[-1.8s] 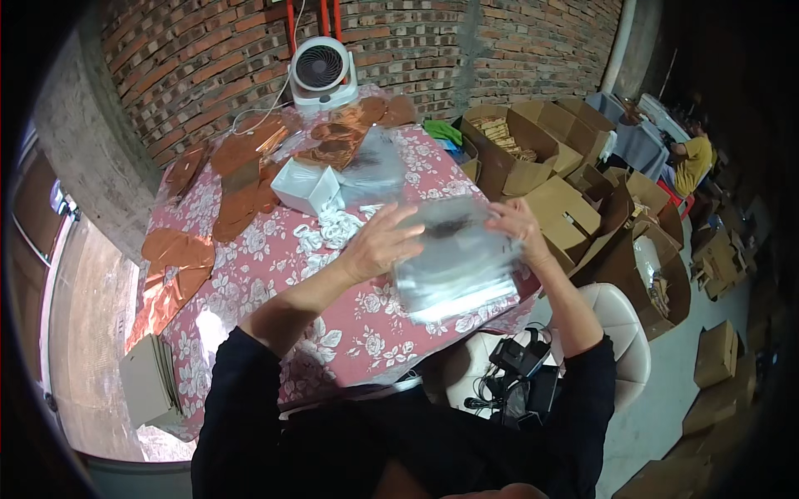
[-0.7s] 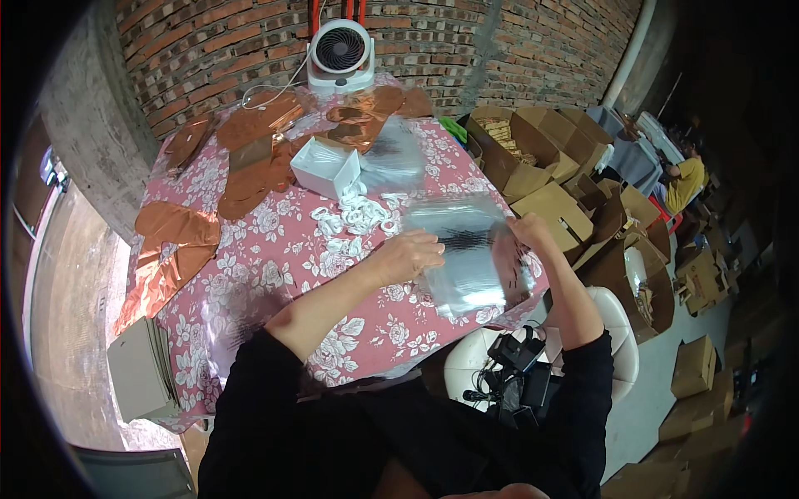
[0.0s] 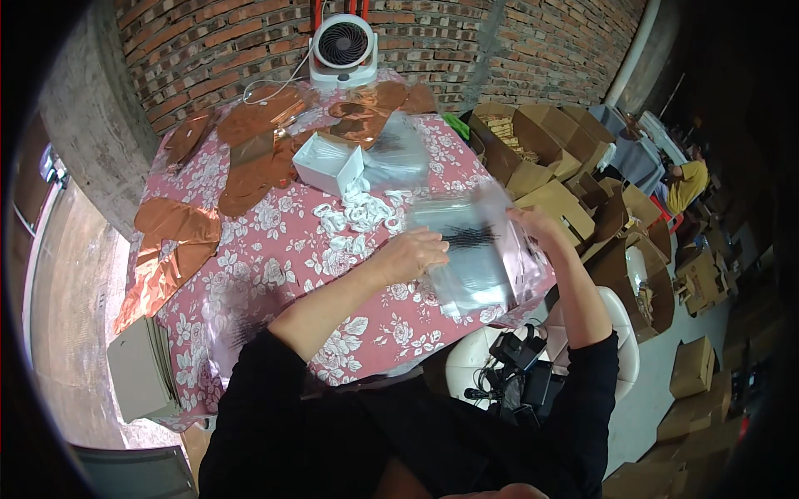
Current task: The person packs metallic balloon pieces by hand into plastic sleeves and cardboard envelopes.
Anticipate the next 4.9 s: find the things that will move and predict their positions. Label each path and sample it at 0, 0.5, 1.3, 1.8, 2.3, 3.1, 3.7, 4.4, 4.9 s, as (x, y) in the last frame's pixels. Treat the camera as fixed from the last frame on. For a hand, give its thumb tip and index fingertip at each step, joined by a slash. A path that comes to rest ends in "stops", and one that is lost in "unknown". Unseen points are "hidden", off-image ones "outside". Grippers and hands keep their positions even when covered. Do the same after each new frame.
stack of clear plastic sleeves: (472, 252) (472, 251) (476, 220) (408, 222) (292, 276) (285, 325) (320, 392) (319, 356) (335, 375)
left hand: (435, 265)/(443, 260) (437, 267)/(443, 262) (401, 207)/(397, 184) (272, 201)/(346, 211) (236, 270)/(250, 251) (223, 317)/(233, 295) (304, 365)/(325, 347) (311, 314)/(313, 303) (221, 408)/(243, 432)
right hand: (506, 211)/(519, 221) (499, 224)/(500, 222) (529, 206)/(527, 185) (468, 197)/(466, 174) (344, 245)/(346, 225) (430, 286)/(357, 301) (408, 374)/(383, 351) (371, 372)/(371, 356) (395, 382)/(391, 370)

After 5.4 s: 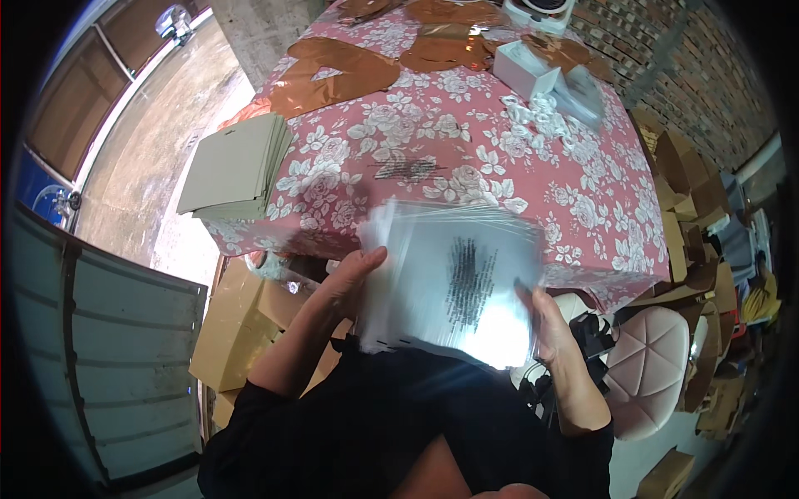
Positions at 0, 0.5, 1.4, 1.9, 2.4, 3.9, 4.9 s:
stack of clear plastic sleeves: (449, 282) (445, 291) (442, 297) (446, 300) (457, 285) (278, 169) (326, 106)
left hand: (378, 250)/(401, 255) (388, 273)/(400, 255) (392, 291)/(405, 271) (404, 287)/(420, 266) (399, 284)/(410, 274) (244, 225)/(235, 193) (297, 160)/(297, 136)
right hand: (527, 291)/(505, 281) (538, 264)/(478, 268) (497, 281)/(492, 276) (498, 301)/(486, 282) (510, 283)/(501, 269) (487, 153)/(496, 163) (449, 137)/(470, 133)

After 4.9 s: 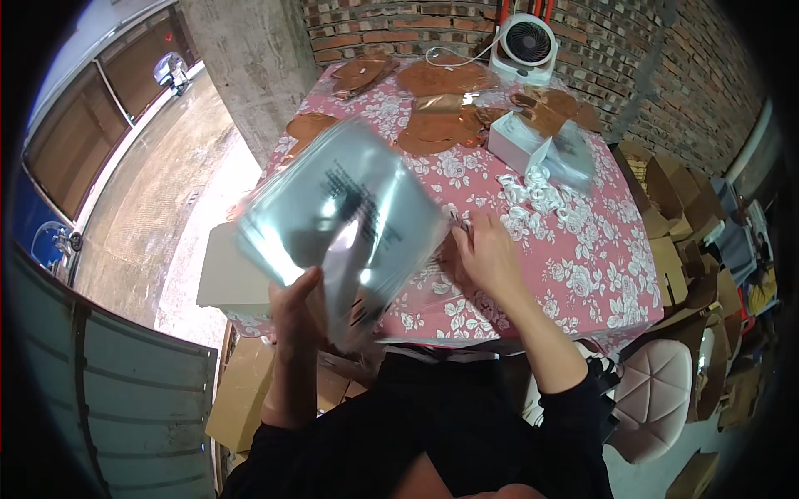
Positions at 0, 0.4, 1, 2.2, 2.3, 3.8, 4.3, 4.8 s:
stack of clear plastic sleeves: (342, 225) (452, 205) (551, 217) (607, 252) (607, 253) (615, 252) stops
left hand: (318, 274)/(313, 242) (417, 243)/(407, 219) (536, 244)/(538, 228) (541, 201)/(564, 226) (550, 206)/(568, 233) (554, 232)/(551, 230) (407, 278)/(393, 225) (418, 283)/(406, 229)
right hand: (454, 230)/(472, 223) (530, 266)/(473, 255) (595, 263)/(576, 247) (634, 269)/(635, 251) (637, 270)/(638, 250) (639, 246)/(647, 241) (575, 248)/(569, 236) (464, 239)/(471, 243)

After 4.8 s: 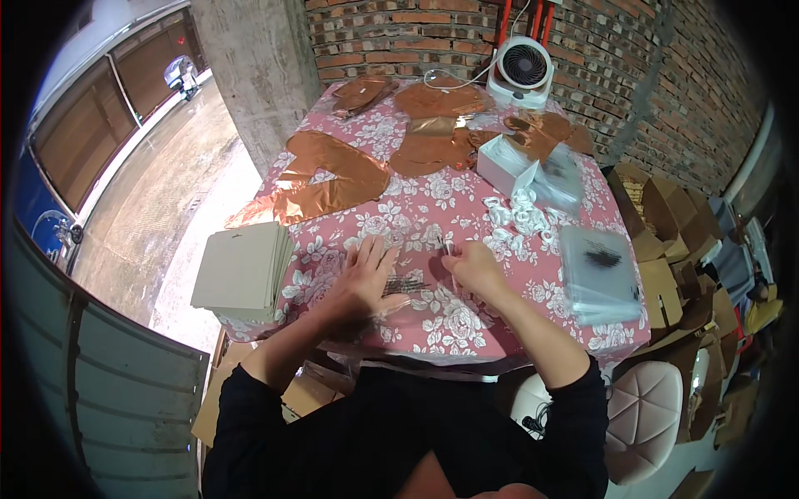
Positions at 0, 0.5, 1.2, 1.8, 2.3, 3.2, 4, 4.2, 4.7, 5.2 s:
single clear plastic sleeve: (402, 284) (403, 281) (535, 262) (629, 244) (606, 264) hidden hidden hidden hidden hidden
copper foil letter A balloon: (322, 178) (322, 178) (322, 178) (322, 178) (322, 178) (322, 178) (325, 179) (310, 183) (318, 177) (145, 119)
left hand: (401, 299)/(392, 247) (403, 298)/(391, 245) (476, 225)/(479, 229) (595, 207)/(594, 199) (584, 294)/(588, 281) (421, 256)/(417, 252) (355, 199)/(349, 200) (351, 204)/(349, 207) (250, 173)/(244, 180) (143, 69)/(142, 57)
right hand: (448, 259)/(455, 262) (427, 254)/(435, 256) (548, 246)/(552, 247) (629, 214)/(626, 205) (625, 254)/(619, 246) (564, 248)/(564, 232) (400, 228)/(404, 235) (381, 203)/(379, 197) (359, 214)/(368, 200) (363, 212)/(372, 184)

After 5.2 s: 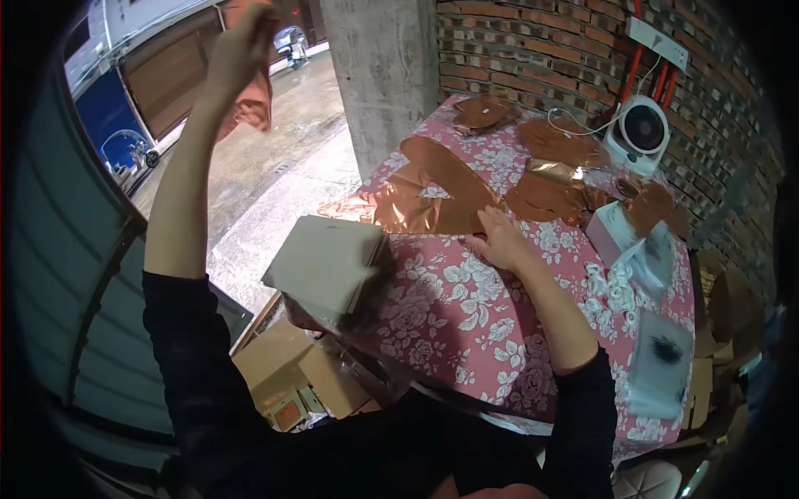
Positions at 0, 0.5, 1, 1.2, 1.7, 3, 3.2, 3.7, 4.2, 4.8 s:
copper foil letter A balloon: (250, 81) (374, 275) (455, 314) (496, 285) (509, 286) (502, 298) (502, 298) (502, 298) (512, 305) (512, 301)
left hand: (258, 27)/(258, 15) (511, 161)/(512, 126) (541, 142)/(519, 125) (514, 139)/(495, 134) (497, 239)/(487, 236) (323, 377)/(333, 372) (327, 382)/(338, 376) (434, 372)/(450, 348) (506, 329)/(529, 283) (509, 239)/(507, 227)
right hand: (464, 240)/(478, 213) (440, 300)/(458, 201) (505, 355)/(493, 345) (553, 340)/(547, 346) (567, 314)/(573, 308) (548, 359)/(556, 325) (552, 360)/(558, 327) (573, 344)/(580, 315) (562, 304)/(572, 273) (572, 291)/(577, 272)

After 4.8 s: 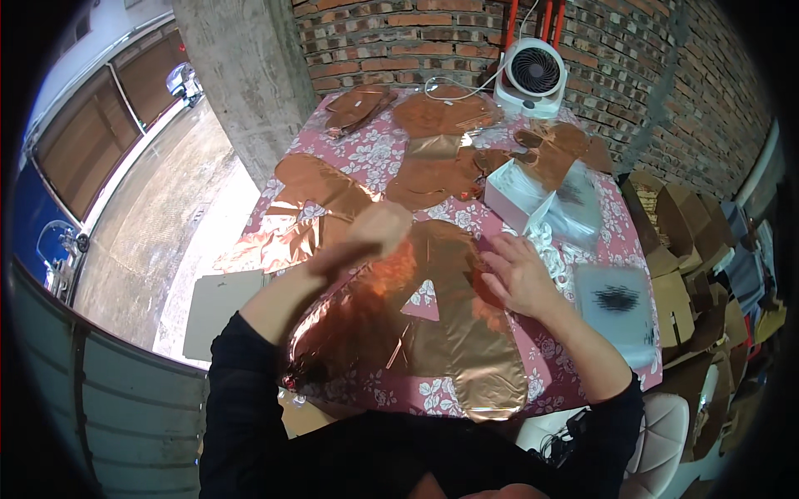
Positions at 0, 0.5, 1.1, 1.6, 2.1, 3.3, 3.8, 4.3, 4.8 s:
left hand: (405, 237)/(402, 224) (411, 194)/(410, 188) (403, 118)/(406, 114) (381, 164)/(386, 164) (384, 176)/(391, 178) (414, 185)/(410, 189) (416, 188)/(415, 198) (405, 180)/(403, 192) (407, 179)/(413, 191)
right hand: (487, 277)/(488, 254) (447, 310)/(444, 294) (447, 308)/(444, 295) (429, 217)/(430, 212) (429, 195)/(430, 194) (439, 188)/(438, 187) (431, 190)/(438, 188) (438, 175)/(448, 173) (434, 176)/(435, 186)

